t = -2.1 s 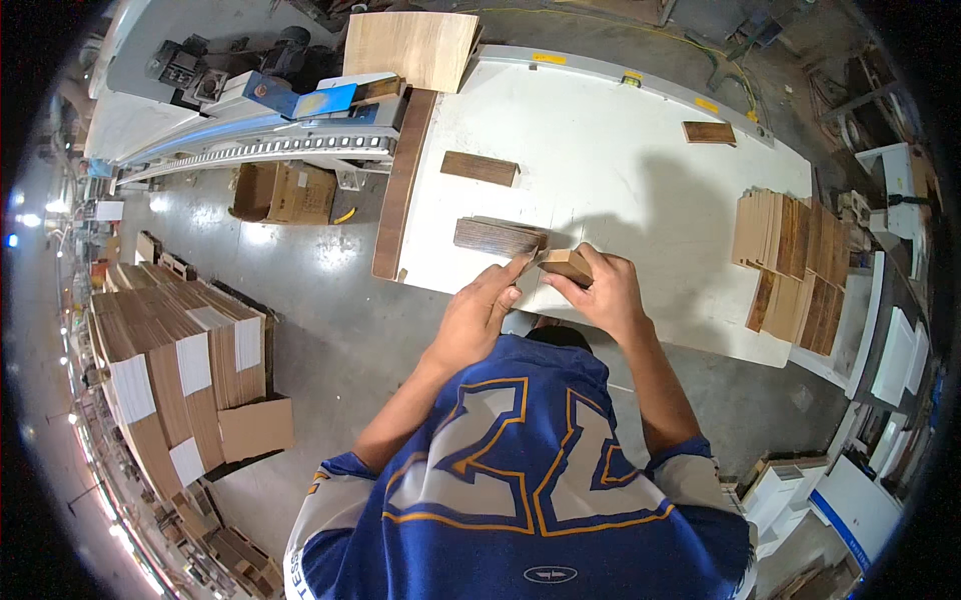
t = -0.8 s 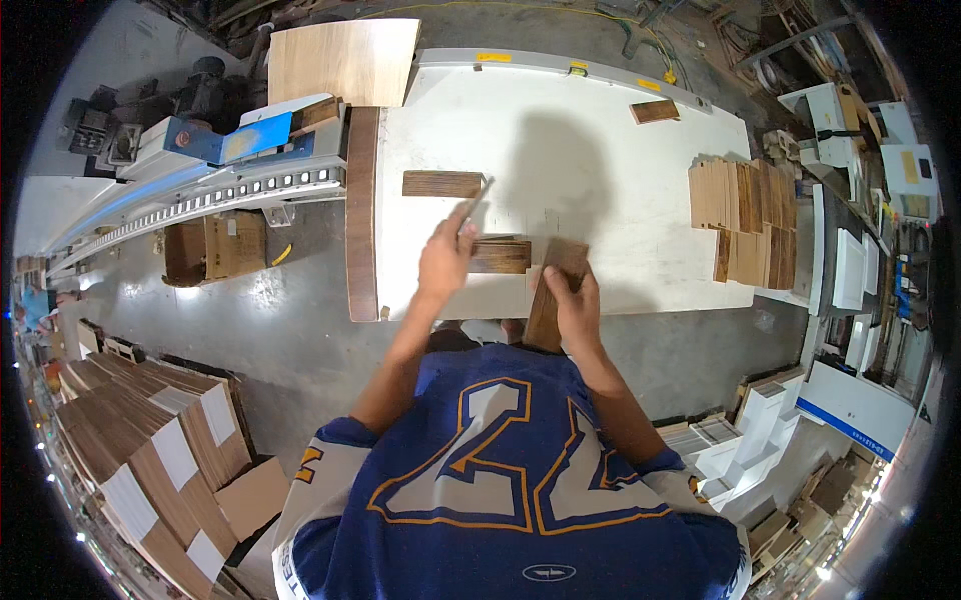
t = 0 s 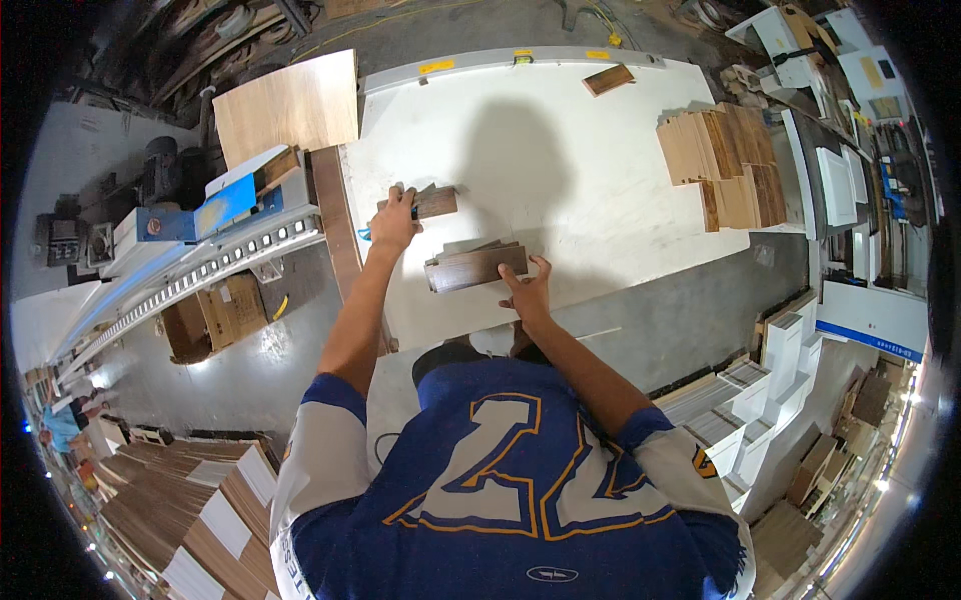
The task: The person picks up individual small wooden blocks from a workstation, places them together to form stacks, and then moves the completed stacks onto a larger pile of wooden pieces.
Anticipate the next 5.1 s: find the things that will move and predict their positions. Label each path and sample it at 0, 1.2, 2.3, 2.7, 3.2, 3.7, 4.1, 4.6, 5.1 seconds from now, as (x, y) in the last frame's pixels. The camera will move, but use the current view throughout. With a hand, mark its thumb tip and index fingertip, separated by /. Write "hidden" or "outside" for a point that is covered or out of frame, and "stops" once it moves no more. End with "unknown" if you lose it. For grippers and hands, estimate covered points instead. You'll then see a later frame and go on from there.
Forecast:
blue utility knife: (372, 228) (502, 273) (425, 255) (512, 274) (449, 221) (493, 322) (497, 273) (512, 268) (486, 249)
small dark wooden block: (480, 267) (533, 275) (533, 275) (533, 275) (533, 275) (533, 275) hidden hidden hidden
small dark wooden block: (422, 204) (542, 257) (559, 293) (571, 276) (563, 288) (552, 271) (560, 280) (564, 292) (573, 291)
left hand: (420, 222)/(410, 186) (514, 287)/(505, 252) (445, 252)/(437, 235) (532, 277)/(527, 239) (461, 233)/(446, 204) (516, 315)/(508, 310) (510, 283)/(498, 245) (523, 277)/(524, 237) (514, 242)/(511, 204)
right hand: (500, 261)/(524, 262) (522, 269)/(535, 246) (548, 314)/(548, 281) (556, 262)/(550, 249) (546, 275)/(538, 265) (552, 245)/(544, 240) (551, 250)/(549, 236) (551, 264)/(555, 248) (560, 257)/(556, 247)

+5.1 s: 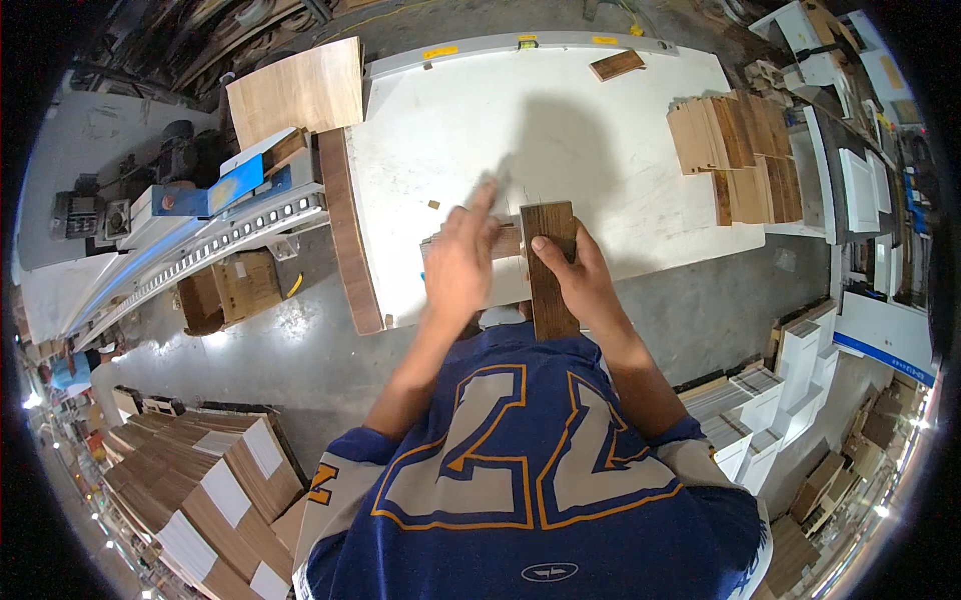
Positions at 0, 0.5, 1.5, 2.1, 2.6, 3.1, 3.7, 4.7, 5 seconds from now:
blue utility knife: (466, 225) (470, 272) (423, 274) (388, 249) (378, 262) stops
small dark wooden block: (553, 270) (545, 277) (490, 255) (476, 253) (475, 254) (481, 259) hidden hidden hidden
stack of small wooden blocks: (480, 242) (480, 242) (480, 242) (480, 242) (459, 246) (471, 253) stops
left hand: (493, 218)/(490, 180) (498, 254)/(493, 250) (475, 271)/(464, 234) (408, 232)/(378, 228) (466, 244)/(453, 244) (464, 257)/(442, 251) (460, 290)/(453, 224) (450, 253)/(447, 234) (431, 254)/(433, 238)
right hand: (539, 234)/(539, 225) (532, 242)/(529, 231) (512, 247)/(521, 239) (504, 231)/(521, 227) (495, 244)/(503, 238) (510, 247)/(518, 242) (504, 281)/(509, 210) (495, 275)/(534, 229) (493, 273)/(533, 221)

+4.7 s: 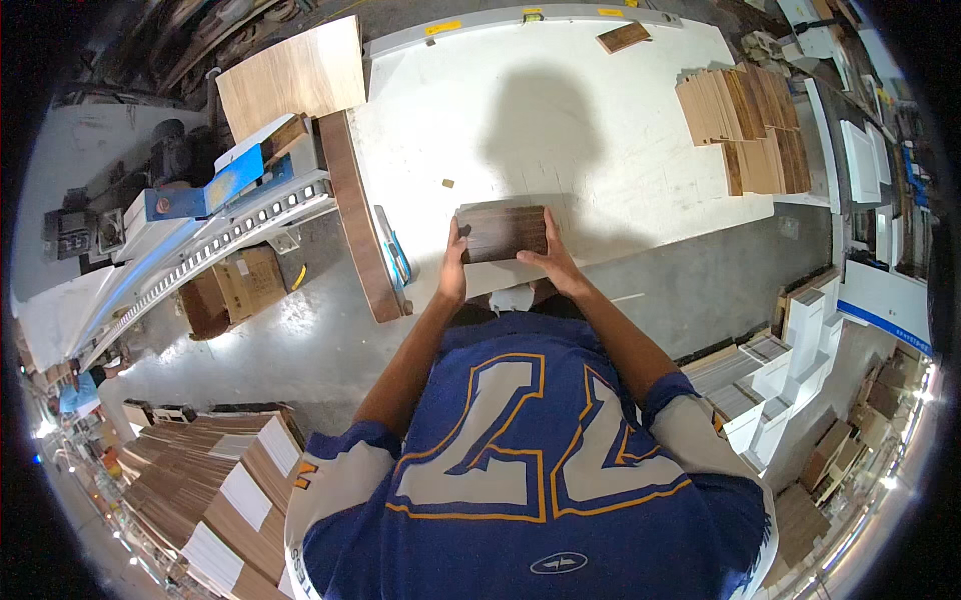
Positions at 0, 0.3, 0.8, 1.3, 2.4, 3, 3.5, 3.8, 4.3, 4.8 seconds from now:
stack of small wooden blocks: (502, 232) (502, 231) (497, 233) (589, 228) (735, 167) (740, 171) stops
left hand: (466, 232)/(459, 213) (445, 234)/(445, 218) (444, 265)/(447, 254) (571, 231)/(563, 216) (725, 146)/(706, 154) (739, 149)/(717, 150) (670, 218)/(662, 210) (581, 218)/(574, 213) (370, 143)/(343, 122) (283, 156)/(268, 127)
right hand: (514, 252)/(548, 203) (511, 250)/(549, 195) (507, 255)/(495, 201) (586, 246)/(583, 205) (734, 182)/(724, 187) (728, 180)/(724, 183) (729, 194)/(728, 187) (742, 197)/(732, 194) (678, 227)/(689, 220) (648, 306)/(660, 290)

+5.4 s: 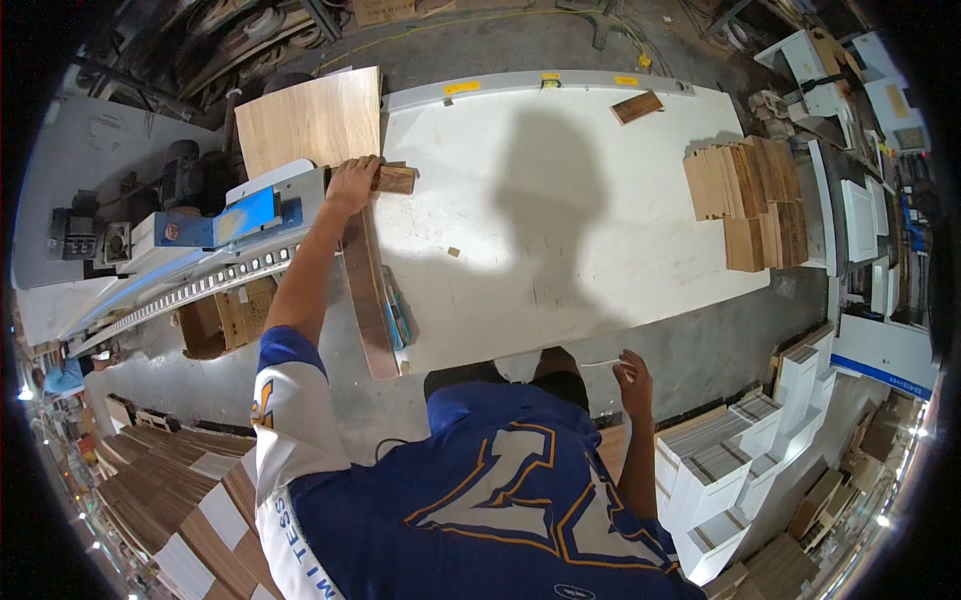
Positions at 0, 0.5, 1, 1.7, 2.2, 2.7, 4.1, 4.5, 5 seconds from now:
blue utility knife: (395, 309) (395, 309) (395, 309) (394, 300) (423, 299) (515, 313) (534, 322) (503, 296) (421, 294)
small brown wooden block: (389, 184) (523, 274) (510, 284) stops
small golden-brown wooden block: (383, 174) (522, 265) (517, 276) (540, 282) (568, 315) (568, 295) (582, 337) (579, 353) (561, 317)
left hand: (377, 186)/(381, 154) (512, 282)/(507, 248) (463, 247)/(455, 237) (393, 289)/(384, 290) (427, 295)/(420, 286) (522, 316)/(513, 291) (554, 330)/(553, 288) (520, 291)/(514, 260) (487, 294)/(461, 258)
right hand: (615, 364)/(625, 348) (565, 339)/(571, 318) (543, 285)/(552, 285) (561, 279)/(561, 275) (574, 280)/(564, 271) (545, 292)/(569, 288) (577, 310)/(583, 296) (568, 325)/(574, 314) (583, 305)/(582, 299)

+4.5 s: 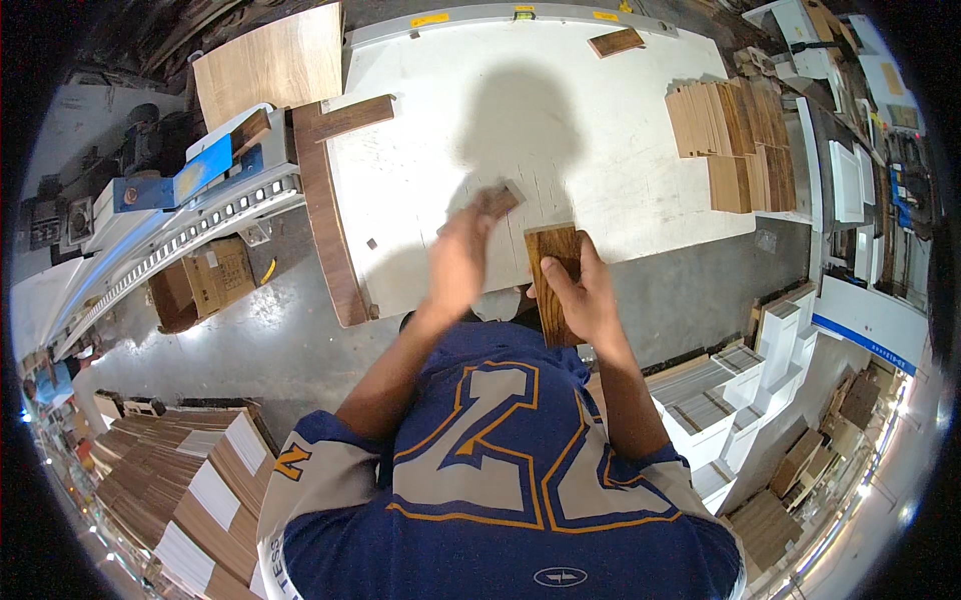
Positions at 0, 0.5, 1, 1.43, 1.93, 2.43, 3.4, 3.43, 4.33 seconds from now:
blue utility knife: (473, 225) (385, 231) stops
small brown wooden block: (490, 208) (490, 208) (484, 206) (511, 248) (606, 233) (726, 176) hidden hidden hidden
small golden-brown wooden block: (559, 283) (540, 250) (489, 202) (530, 248) (638, 233) (751, 184) stops
left hand: (491, 219)/(483, 187) (456, 227)/(427, 191) (495, 227)/(473, 191) (512, 266)/(516, 231) (581, 240)/(582, 199) (548, 269)/(539, 246) (573, 260)/(567, 237) (574, 260)/(569, 237) (578, 269)/(571, 244)
right hand: (546, 253)/(551, 242) (561, 236)/(560, 231) (537, 225)/(554, 214) (532, 257)/(533, 218) (615, 248)/(629, 224) (720, 194)/(742, 193) (694, 166)/(700, 163) (693, 165)/(701, 162) (697, 206)/(708, 211)

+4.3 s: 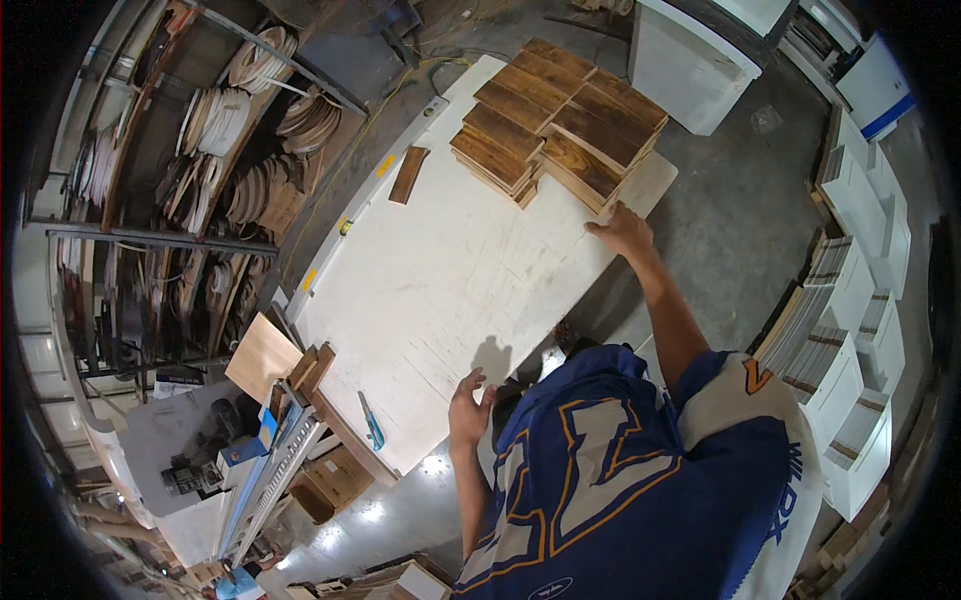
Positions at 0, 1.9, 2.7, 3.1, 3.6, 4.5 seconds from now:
small brown wooden block: (315, 371) (315, 371) (315, 371) (315, 371) (315, 371) (341, 352)
small golden-brown wooden block: (303, 367) (303, 367) (303, 367) (303, 367) (303, 367) (333, 347)
left hand: (494, 383)/(481, 366) (519, 385)/(506, 368) (465, 401)/(454, 385) (445, 400)/(437, 384) (342, 362)/(319, 354) (353, 360)/(331, 343)
right hand: (586, 223)/(615, 207) (620, 195)/(631, 184) (549, 322)/(550, 314) (559, 378)/(551, 365) (541, 386)/(541, 371) (522, 381)/(526, 373)

